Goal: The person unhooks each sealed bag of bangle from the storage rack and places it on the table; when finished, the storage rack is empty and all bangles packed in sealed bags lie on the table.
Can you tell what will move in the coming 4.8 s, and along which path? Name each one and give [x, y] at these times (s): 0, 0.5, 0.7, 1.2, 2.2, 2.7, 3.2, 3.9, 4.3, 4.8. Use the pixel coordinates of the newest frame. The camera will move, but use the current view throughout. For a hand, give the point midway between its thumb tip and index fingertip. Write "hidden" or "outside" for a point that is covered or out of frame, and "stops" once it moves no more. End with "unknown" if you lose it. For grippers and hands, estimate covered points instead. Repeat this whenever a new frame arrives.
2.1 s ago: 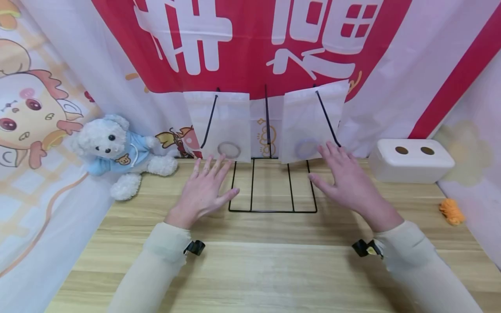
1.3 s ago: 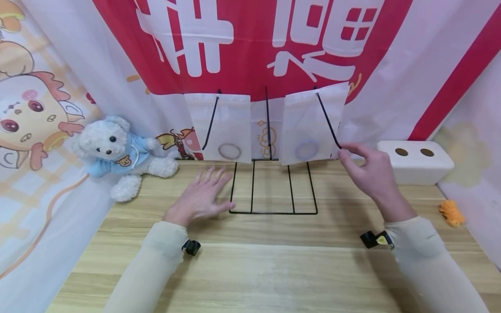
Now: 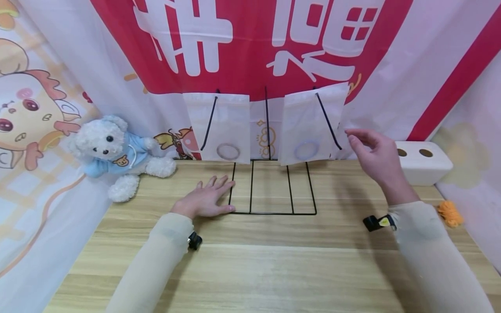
sealed white bag with purple bangle: [312, 125] [312, 125] [312, 125] [312, 125] [313, 125] [313, 126] [313, 128] [315, 133] [317, 137] [319, 143]
right hand: [343, 133] [346, 115] [347, 107] [341, 97] [341, 99] [341, 98] [342, 99] [345, 101] [347, 106] [350, 112]

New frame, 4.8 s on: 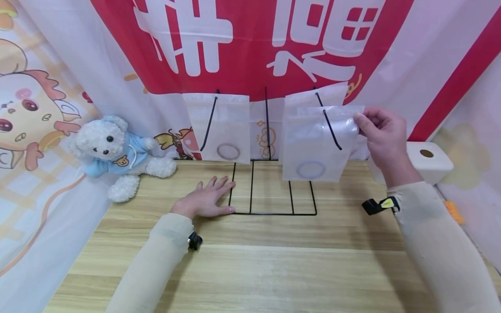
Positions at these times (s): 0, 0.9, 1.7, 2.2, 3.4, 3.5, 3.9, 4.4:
sealed white bag with purple bangle: [319, 143] [325, 159] [328, 172] [331, 179] [365, 194] [371, 196] [389, 205] [426, 226]
right hand: [351, 112] [360, 126] [366, 141] [372, 149] [413, 162] [419, 164] [442, 176] [477, 195]

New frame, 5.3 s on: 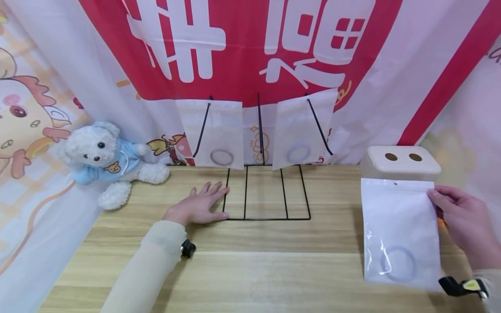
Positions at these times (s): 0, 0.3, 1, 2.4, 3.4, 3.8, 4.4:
sealed white bag with purple bangle: [400, 233] [397, 237] [394, 243] [392, 247] [382, 247] stops
right hand: [423, 190] [410, 194] [405, 203] [402, 210] [405, 195] [394, 178] [377, 158]

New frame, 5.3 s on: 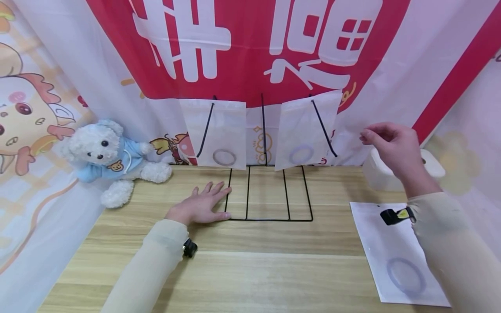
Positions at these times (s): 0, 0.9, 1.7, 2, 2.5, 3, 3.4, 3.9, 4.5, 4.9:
sealed white bag with purple bangle: [307, 130] [307, 130] [307, 130] [307, 130] [308, 131] [309, 131] [307, 134] [309, 134] [312, 140] [314, 143]
right hand: [357, 130] [340, 106] [335, 100] [335, 101] [337, 101] [336, 102] [338, 103] [338, 103] [342, 105] [344, 108]

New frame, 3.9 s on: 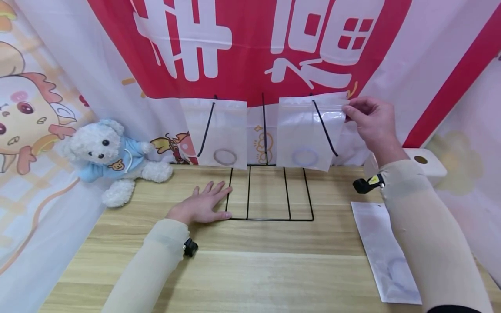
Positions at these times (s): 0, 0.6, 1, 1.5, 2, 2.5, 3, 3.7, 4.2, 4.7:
sealed white bag with purple bangle: [310, 134] [313, 139] [315, 142] [316, 147] [319, 155] [321, 160] [323, 166] [326, 176] [328, 182] [329, 186]
right hand: [340, 102] [343, 104] [345, 107] [348, 115] [352, 121] [355, 126] [359, 132] [365, 142] [368, 150] [371, 155]

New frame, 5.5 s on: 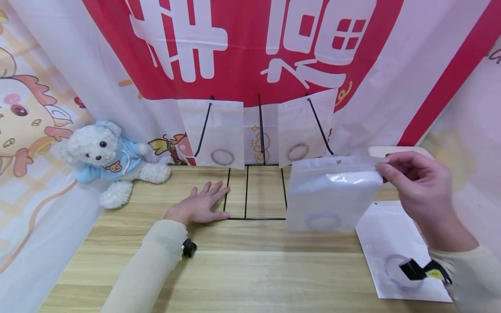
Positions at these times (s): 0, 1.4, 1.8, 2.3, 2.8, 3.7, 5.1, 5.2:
sealed white bag with purple bangle: [331, 195] [333, 228] [331, 238] [330, 243] stops
right hand: [377, 164] [355, 186] [347, 194] [343, 202] [342, 205] [342, 204] [347, 162] [346, 155]

